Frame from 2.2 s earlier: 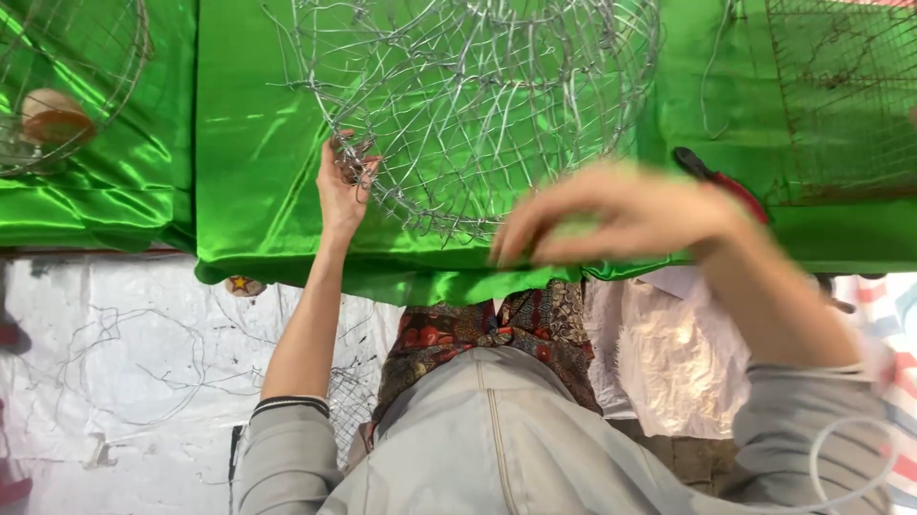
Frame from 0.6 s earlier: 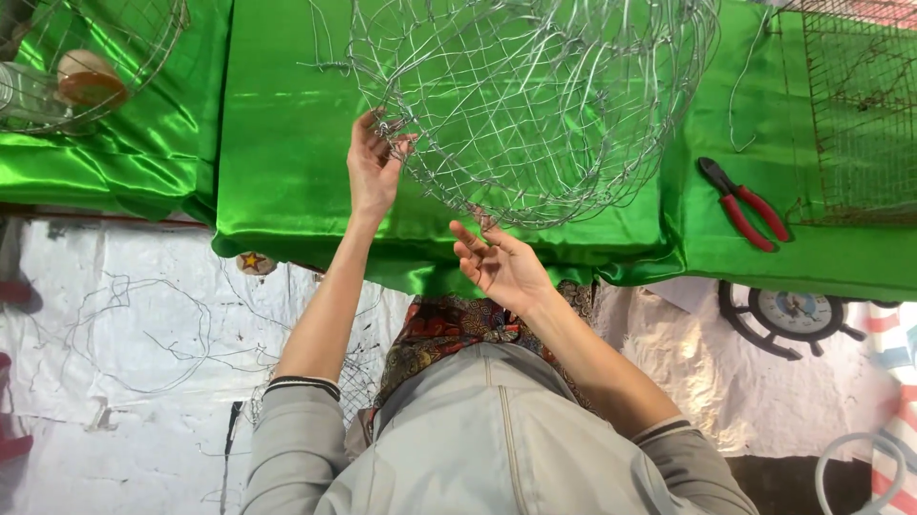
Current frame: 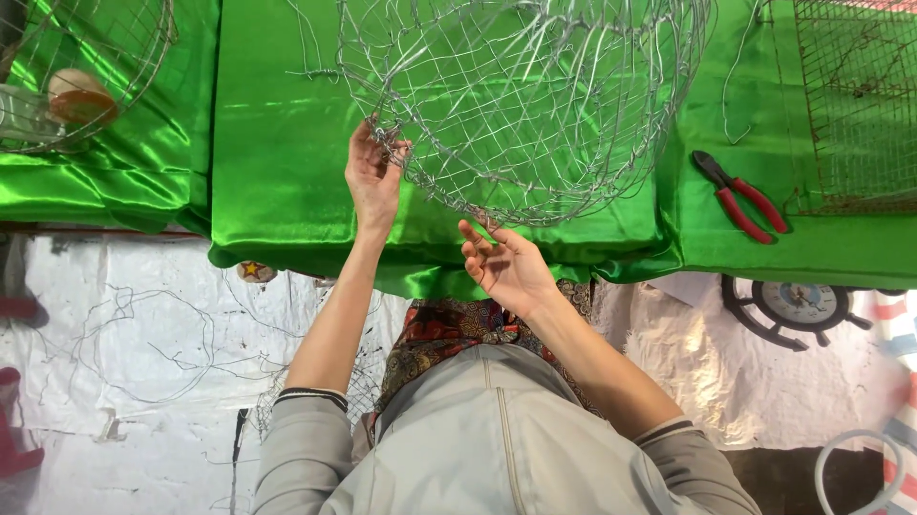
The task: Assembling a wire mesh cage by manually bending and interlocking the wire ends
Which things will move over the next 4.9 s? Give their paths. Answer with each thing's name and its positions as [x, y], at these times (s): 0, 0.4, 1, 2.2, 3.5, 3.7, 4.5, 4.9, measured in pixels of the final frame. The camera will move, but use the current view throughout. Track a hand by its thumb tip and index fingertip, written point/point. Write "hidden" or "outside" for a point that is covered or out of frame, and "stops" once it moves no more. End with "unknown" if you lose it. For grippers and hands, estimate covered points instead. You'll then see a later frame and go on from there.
round silver wire mesh cage: [523, 79] [528, 76] [556, 68] [625, 15] outside stops
left hand: [406, 150]/[372, 119] [413, 151]/[379, 121] [435, 151]/[402, 105] [522, 72]/[487, 32] outside [570, 0]/outside [572, 18]/outside [574, 16]/outside
right hand: [490, 230]/[478, 230] [498, 230]/[488, 224] [532, 222]/[527, 210] [637, 146]/[647, 120] [564, 23]/[567, 12] [559, 24]/[575, 16] [567, 35]/[581, 15] [572, 31]/[584, 14]

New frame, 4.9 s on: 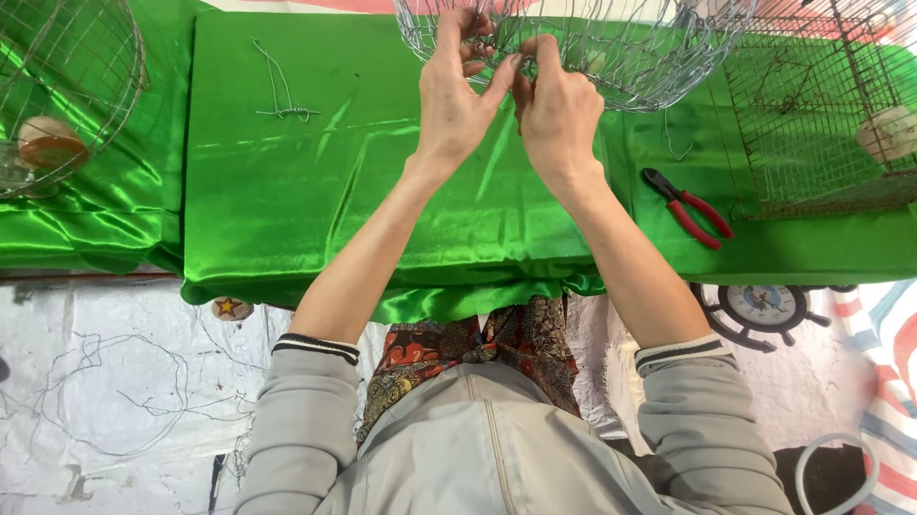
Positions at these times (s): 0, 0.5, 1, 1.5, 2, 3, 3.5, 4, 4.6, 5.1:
left hand: [520, 57]/[487, 26] [510, 62]/[475, 9] [517, 83]/[515, 60] [519, 78]/[522, 60] [519, 80]/[519, 68] [522, 83]/[509, 76] [491, 82]/[492, 58] [518, 56]/[504, 15] [549, 37]/[528, 33] [538, 37]/[527, 28]
right hand: [522, 69]/[531, 54] [518, 68]/[532, 60] [538, 75]/[536, 62] [529, 78]/[537, 66] [529, 85]/[536, 63] [538, 86]/[539, 69] [545, 81]/[542, 65] [558, 66]/[556, 45] [549, 56]/[572, 37] [553, 46]/[565, 38]

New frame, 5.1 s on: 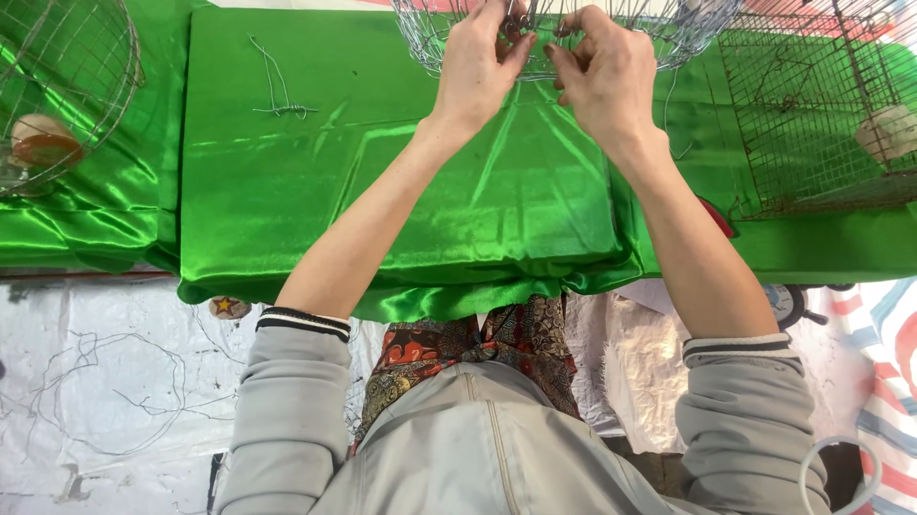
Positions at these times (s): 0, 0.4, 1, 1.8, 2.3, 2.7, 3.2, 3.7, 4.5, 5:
round silver wire mesh cage: [565, 20] [565, 15] [566, 13] [574, 16] [573, 13] [576, 15] [604, 57] [514, 114] [498, 121] [490, 125]
left hand: [533, 35]/[522, 26] [544, 34]/[534, 15] [556, 36]/[543, 34] [548, 42]/[539, 29] [540, 48]/[540, 28] [533, 50]/[537, 30] [505, 91]/[508, 66] [419, 190]/[427, 164] [317, 183]/[325, 171] [319, 91]/[313, 79]
right hand: [548, 44]/[560, 36] [560, 45]/[568, 38] [572, 50]/[552, 48] [557, 68]/[557, 34] [550, 64]/[559, 41] [558, 80]/[576, 21] [695, 2]/outside [520, 81]/[538, 45] unknown

